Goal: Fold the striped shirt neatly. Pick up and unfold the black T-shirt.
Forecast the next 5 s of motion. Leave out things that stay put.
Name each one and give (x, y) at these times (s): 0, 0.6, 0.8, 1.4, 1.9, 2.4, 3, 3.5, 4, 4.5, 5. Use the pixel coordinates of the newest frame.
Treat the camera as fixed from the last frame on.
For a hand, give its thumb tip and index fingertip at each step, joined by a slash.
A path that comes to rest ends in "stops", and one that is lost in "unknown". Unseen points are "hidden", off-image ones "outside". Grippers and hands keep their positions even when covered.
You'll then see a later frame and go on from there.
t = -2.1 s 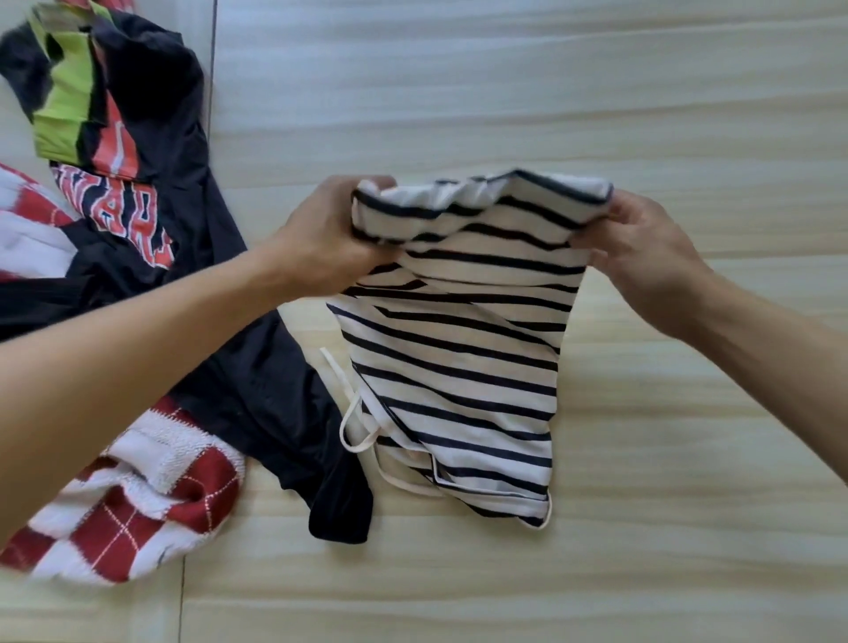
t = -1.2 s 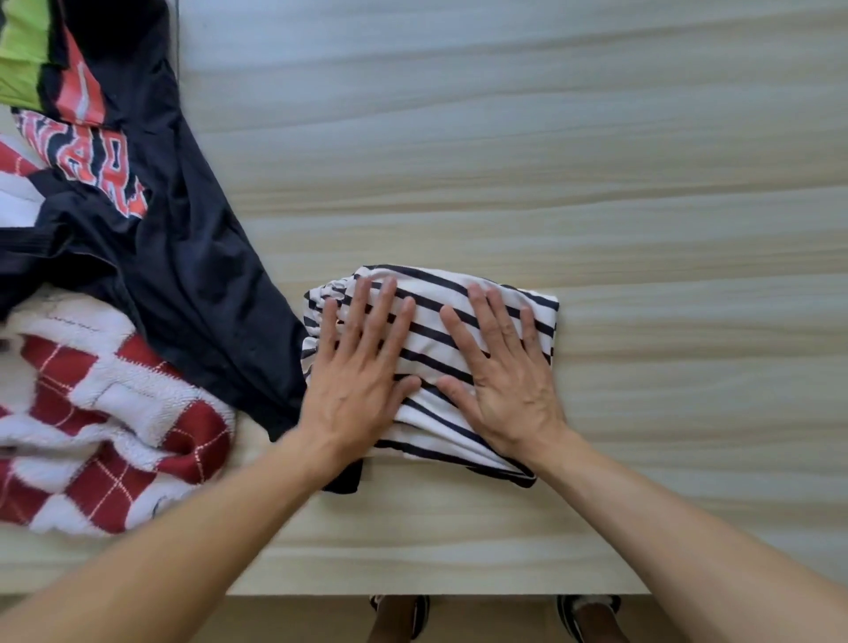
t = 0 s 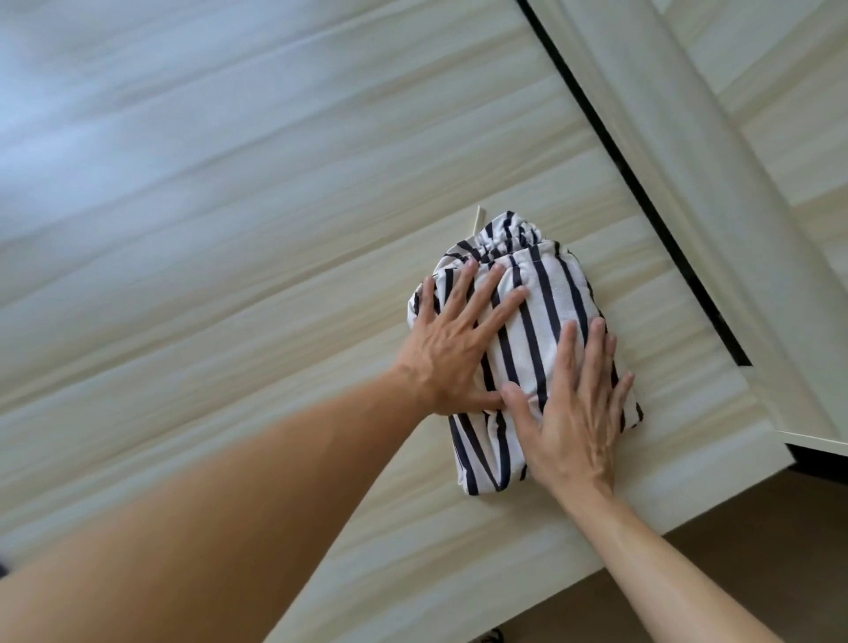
black-and-white striped shirt: (523, 361) (506, 351) (477, 329) stops
black T-shirt with red lettering: outside outside outside outside outside outside (67, 544) (65, 552) outside hidden hidden
left hand: (515, 396)/(517, 284) (440, 467)/(411, 365) (251, 482)/(195, 396) outside outside outside outside outside outside unknown
right hand: (510, 383)/(578, 326) (463, 379)/(524, 318) (279, 410)/(321, 321) outside outside outside/(11, 458) (166, 405)/(174, 425) (27, 458)/outside outside unknown

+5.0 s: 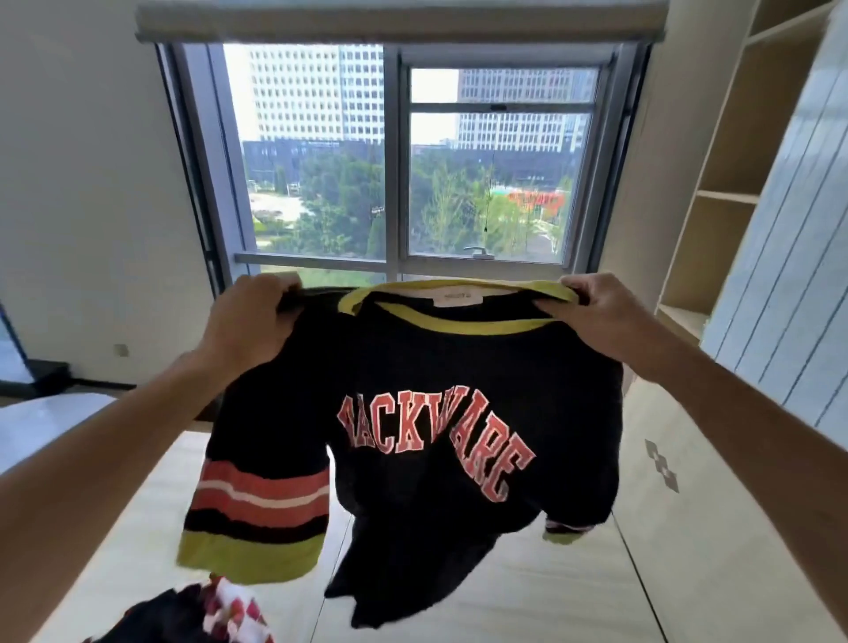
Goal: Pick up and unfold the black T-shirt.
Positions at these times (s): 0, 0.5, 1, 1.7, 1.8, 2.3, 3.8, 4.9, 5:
black T-shirt with red lettering: (424, 444) (415, 505) (411, 558) (408, 573) (406, 583) outside outside outside outside
left hand: (302, 302)/(295, 307) (272, 305)/(276, 319) (283, 341)/(284, 363) (343, 436)/(336, 452) (360, 457)/(354, 469) (396, 598)/(390, 578) outside outside outside
right hand: (531, 297)/(538, 315) (554, 347)/(567, 355) (569, 355)/(544, 366) (515, 472)/(500, 476) (500, 490)/(492, 497) (460, 599)/(468, 575) outside outside outside

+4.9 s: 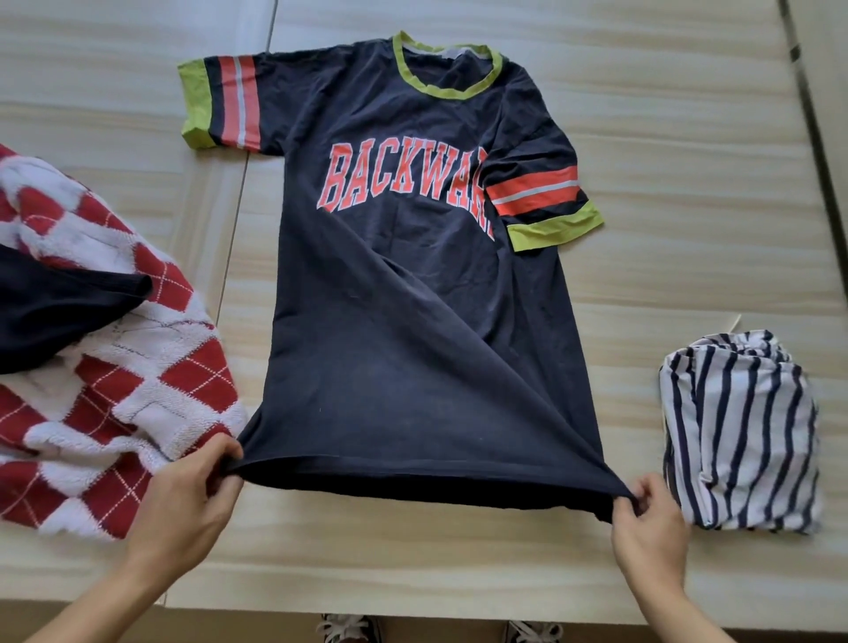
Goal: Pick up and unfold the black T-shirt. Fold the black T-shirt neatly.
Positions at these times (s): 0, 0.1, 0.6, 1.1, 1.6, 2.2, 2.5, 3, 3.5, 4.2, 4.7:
black T-shirt with red lettering: (424, 278) (424, 282) (426, 280) (406, 351) (406, 314) (438, 301) (443, 294) (444, 291) (444, 288) (436, 291) (447, 285)
left hand: (231, 472)/(235, 470) (226, 460)/(227, 465) (192, 511)/(210, 481) (352, 435)/(341, 414) (487, 284)/(475, 242) (540, 296)/(506, 233) (556, 307)/(516, 224) (561, 317)/(533, 239) (562, 317)/(532, 238) (559, 317)/(527, 248) (396, 233)/(374, 199)
right hand: (628, 511)/(636, 514) (622, 526)/(641, 534) (647, 548)/(653, 547) (552, 429)/(577, 435) (602, 246)/(613, 241) (700, 227)/(757, 221) (681, 254)/(733, 236) (678, 265)/(718, 261) (670, 243)/(689, 246) (518, 206)/(529, 173) (498, 221)/(524, 178)

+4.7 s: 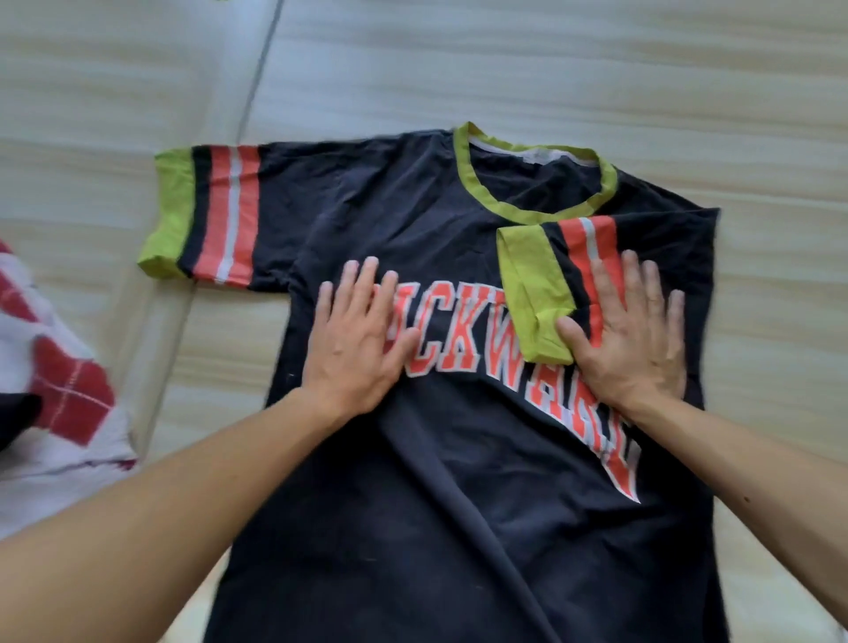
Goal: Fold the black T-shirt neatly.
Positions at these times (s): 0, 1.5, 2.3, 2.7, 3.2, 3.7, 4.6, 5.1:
black T-shirt with red lettering: (484, 404) (510, 393) (486, 380) (500, 435) outside outside outside outside
left hand: (413, 329)/(387, 275) (475, 302)/(443, 229) (425, 178)/(406, 143) (427, 191)/(435, 170) outside outside/(396, 639) (510, 529)/(526, 437) (468, 436)/(478, 408)
right hand: (564, 317)/(607, 254) (574, 312)/(611, 259) (593, 236)/(643, 170) (642, 248)/(655, 245) outside outside (565, 578)/(555, 431) (638, 557)/(687, 493)

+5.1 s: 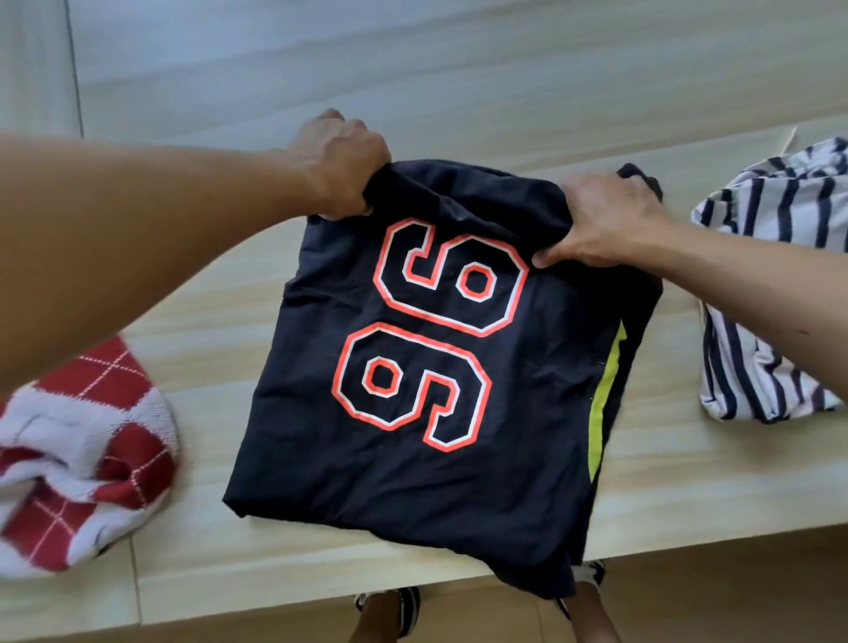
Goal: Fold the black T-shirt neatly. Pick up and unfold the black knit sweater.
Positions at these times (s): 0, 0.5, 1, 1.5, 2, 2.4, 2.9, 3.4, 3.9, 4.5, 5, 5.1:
black T-shirt with red lettering: (444, 365) (430, 382) (435, 399) (435, 396) (760, 308) (842, 300) (823, 298) (671, 255) stops
left hand: (366, 202)/(367, 174) (255, 398)/(275, 371) (372, 395)/(348, 322) (333, 380)/(293, 372) (702, 157)/(705, 119) outside (822, 285)/outside (223, 343)/(162, 271) outside outside outside outside
right hand: (527, 256)/(561, 197) (561, 510)/(556, 435) (472, 393)/(503, 329) (501, 401)/(556, 342) (840, 418)/outside outside (771, 348)/outside (410, 333)/(434, 236) (56, 417)/(57, 325) outside outside outside

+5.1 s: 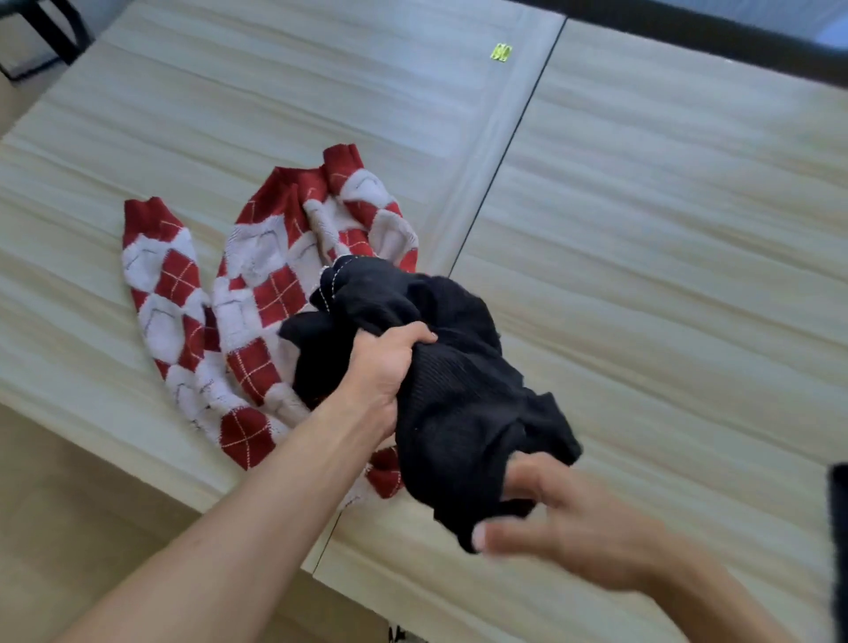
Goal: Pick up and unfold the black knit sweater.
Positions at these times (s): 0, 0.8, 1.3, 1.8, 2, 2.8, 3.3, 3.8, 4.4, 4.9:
black knit sweater with white trim: (444, 391) (657, 414) (734, 356) hidden hidden hidden hidden hidden hidden hidden
left hand: (437, 337)/(427, 326) outside/(834, 312) outside unknown
right hand: (471, 558)/(469, 545) outside outside unknown

